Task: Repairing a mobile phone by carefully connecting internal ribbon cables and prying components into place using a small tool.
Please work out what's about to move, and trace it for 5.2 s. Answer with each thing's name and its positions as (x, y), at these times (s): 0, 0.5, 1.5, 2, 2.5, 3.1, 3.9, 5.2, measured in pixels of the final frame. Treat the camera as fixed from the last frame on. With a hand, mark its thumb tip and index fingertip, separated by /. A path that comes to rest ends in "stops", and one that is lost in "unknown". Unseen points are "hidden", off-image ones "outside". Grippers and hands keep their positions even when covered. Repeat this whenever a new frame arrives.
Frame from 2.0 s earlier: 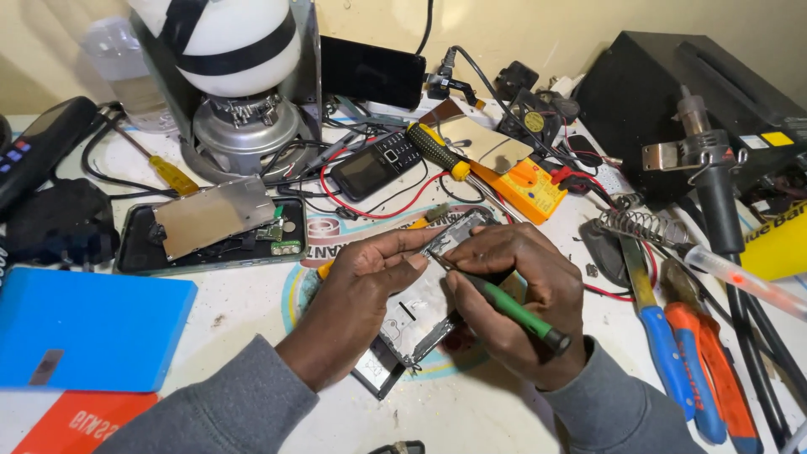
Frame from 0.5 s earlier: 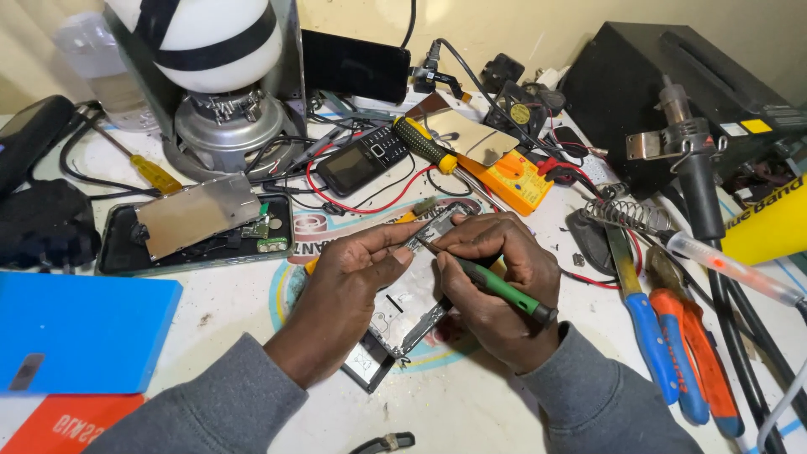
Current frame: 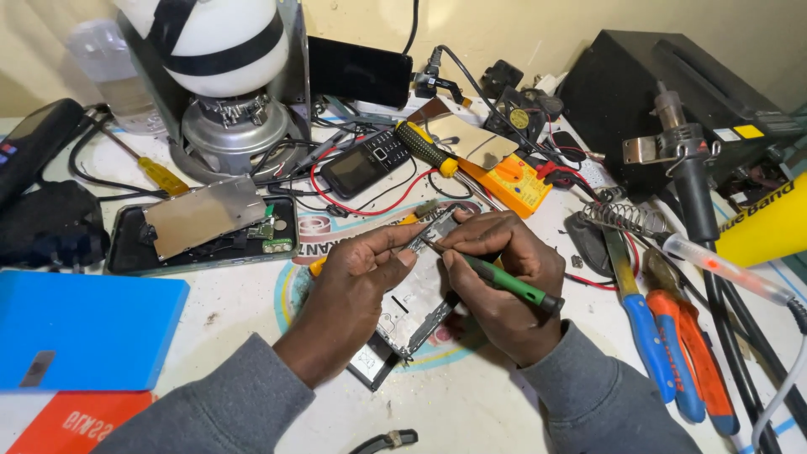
silver smartphone chassis: (421, 285) (420, 283) (423, 283) (438, 284) (441, 290) (427, 314) (421, 313) (428, 304)
green precision screwdriver: (502, 280) (501, 281) (506, 280) (567, 243) (565, 243) (603, 236) (531, 277) (508, 290)
left hand: (414, 257)/(429, 225) (416, 252)/(431, 222) (417, 254)/(434, 225) (412, 254)/(440, 228) (426, 249)/(452, 246) (424, 261)/(447, 239) (406, 271)/(442, 242) (423, 258)/(441, 239)
right hand: (448, 251)/(459, 253) (445, 254)/(458, 256) (458, 245)/(469, 255) (520, 198)/(511, 199) (497, 211)/(490, 208) (567, 192)/(528, 200) (469, 248)/(468, 240) (446, 272)/(459, 271)

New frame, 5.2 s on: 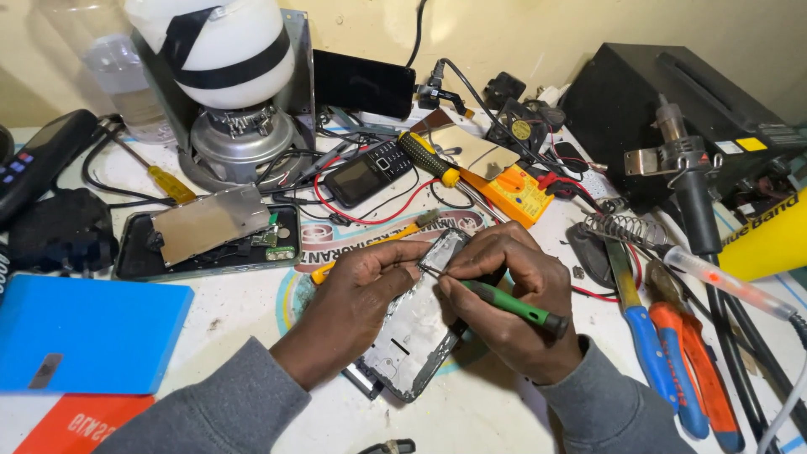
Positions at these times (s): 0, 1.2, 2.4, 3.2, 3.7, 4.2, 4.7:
silver smartphone chassis: (425, 313) (427, 317) (426, 320) (427, 245) (430, 244) (443, 278) (434, 291)
green precision screwdriver: (503, 300) (512, 298) (525, 292) (520, 196) (494, 205) (470, 214) (445, 223)
metal-backed display panel: (211, 223) (211, 223) (211, 223) (211, 223) (211, 223) (199, 218) (181, 211)
left hand: (420, 267)/(439, 248) (425, 276)/(441, 246) (426, 275)/(449, 241) (392, 252)/(389, 210) (413, 265)/(406, 207) (283, 198)/(285, 166) (196, 217)/(214, 168)
right hand: (442, 282)/(455, 281) (458, 265)/(472, 276) (474, 256)/(484, 267) (501, 222)/(500, 258) (474, 226)/(472, 248) (461, 248)/(455, 258) (448, 255)/(445, 277)

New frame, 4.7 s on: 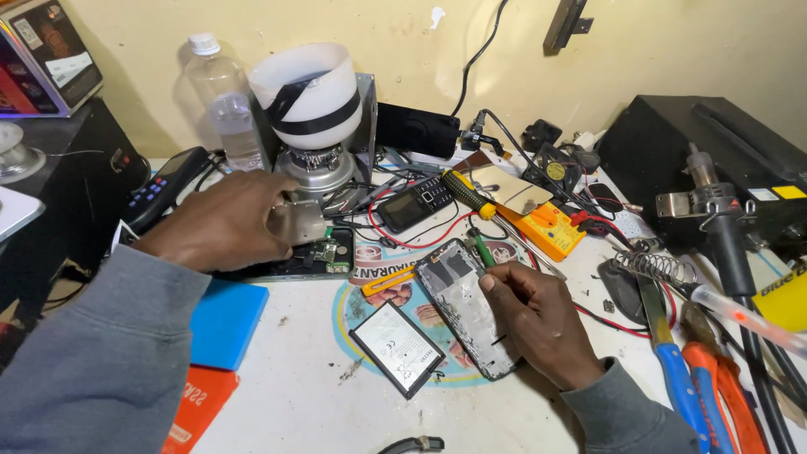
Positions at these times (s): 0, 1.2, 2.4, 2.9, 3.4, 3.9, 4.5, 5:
silver smartphone chassis: (470, 309) (495, 286) (531, 266) (503, 277) (488, 294) (492, 305) (466, 320) (453, 318)
green phone circuit board: (324, 252) (322, 248) (376, 218) (478, 272) (471, 280) (489, 292) (525, 241) (480, 270)
metal-backed display panel: (284, 226) (238, 237) stops
left hand: (284, 232)/(298, 195) (316, 262)/(317, 243) (369, 198)/(373, 216) (459, 260)/(456, 271) (456, 264)/(473, 263) (451, 254)/(480, 277) (463, 297)/(452, 257) (456, 282)/(466, 251)
right hand: (484, 278)/(481, 298) (522, 257)/(506, 264) (521, 277)/(519, 244) (528, 260)/(496, 245) (510, 274)/(522, 269) (521, 296)/(502, 280) (531, 270)/(562, 238) (504, 285)/(515, 256)

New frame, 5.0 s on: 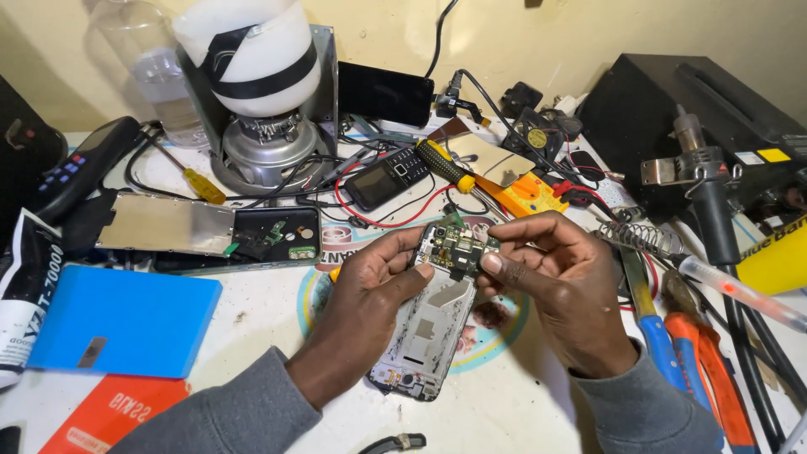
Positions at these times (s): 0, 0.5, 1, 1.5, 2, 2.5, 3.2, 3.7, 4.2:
silver smartphone chassis: (429, 314) (432, 313) (428, 348) stops
green phone circuit board: (459, 251) (457, 251) (459, 252) (447, 261) (441, 254) (440, 257) (444, 261) (443, 255) (461, 249)
left hand: (432, 267)/(443, 230) (427, 258)/(443, 231) (449, 268)/(446, 282) (438, 260)/(456, 279) (438, 265)/(453, 283) (445, 268)/(455, 292) (446, 271)/(436, 309) (442, 266)/(448, 295) (443, 264)/(446, 296)
right hand: (485, 268)/(496, 235) (479, 262)/(490, 244) (493, 253)/(499, 242) (470, 266)/(479, 244) (458, 275)/(452, 268) (466, 269)/(461, 268) (469, 266)/(466, 269) (471, 271)/(473, 265) (464, 277)/(475, 269)

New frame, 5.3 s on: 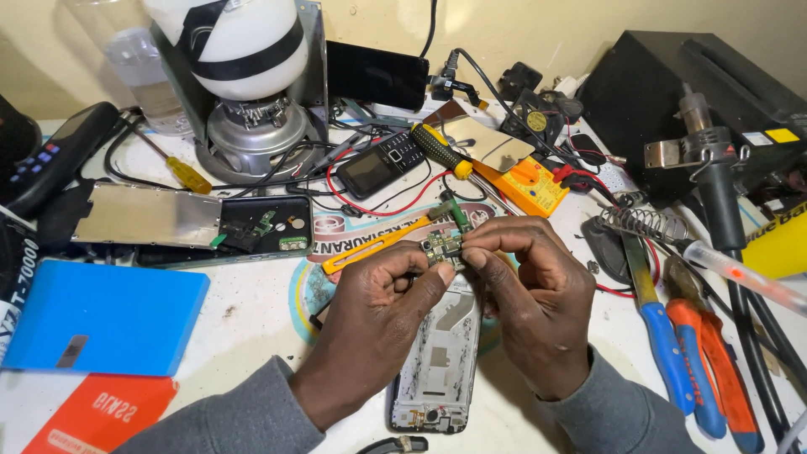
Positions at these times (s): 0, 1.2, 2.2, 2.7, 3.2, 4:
small black ribbon-cable component: hidden (493, 227) (492, 237) (502, 240) (503, 247) (495, 262)
left hand: (451, 269)/(431, 300) (446, 265)/(431, 300) (436, 259)/(423, 297) stops
right hand: (478, 249)/(473, 247) (515, 221)/(512, 219) (502, 238)/(509, 218) (504, 238)/(523, 243) (500, 251)/(525, 242) (501, 282)/(524, 279)

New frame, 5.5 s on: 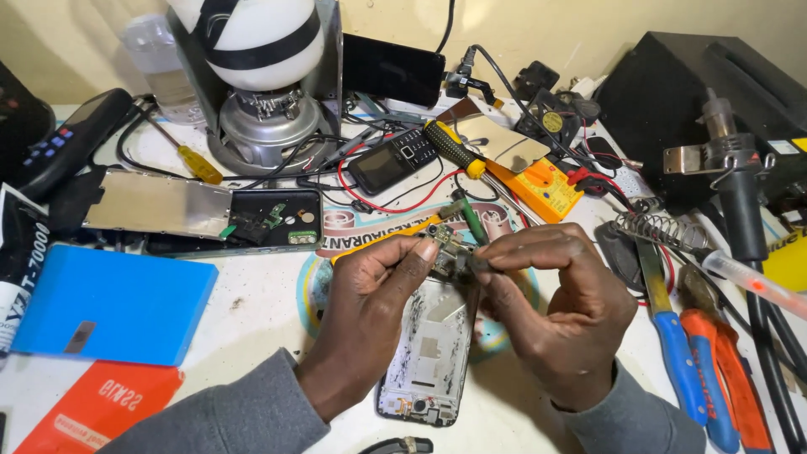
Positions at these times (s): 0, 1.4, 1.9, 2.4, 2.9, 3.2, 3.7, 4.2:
silver smartphone chassis: (430, 337) (430, 337) (430, 337) (436, 326) (450, 321) (450, 327) (453, 334) (452, 337)
green phone circuit board: (446, 251) (450, 268) (443, 265) (439, 255) (462, 249) (461, 254) (460, 259) (463, 261)
left hand: (433, 246)/(449, 269) (442, 250)/(445, 273) (431, 243)/(445, 261) (421, 278)/(436, 234) (439, 291)/(442, 223) (441, 285)/(445, 224) (445, 274)/(451, 229) (447, 274)/(461, 228)
right hand: (482, 264)/(501, 265) (501, 241)/(504, 229) (450, 285)/(458, 242) (461, 272)/(470, 246) (501, 251)/(502, 229) (495, 246)/(496, 234) (490, 252)/(498, 242) (492, 256)/(498, 246)

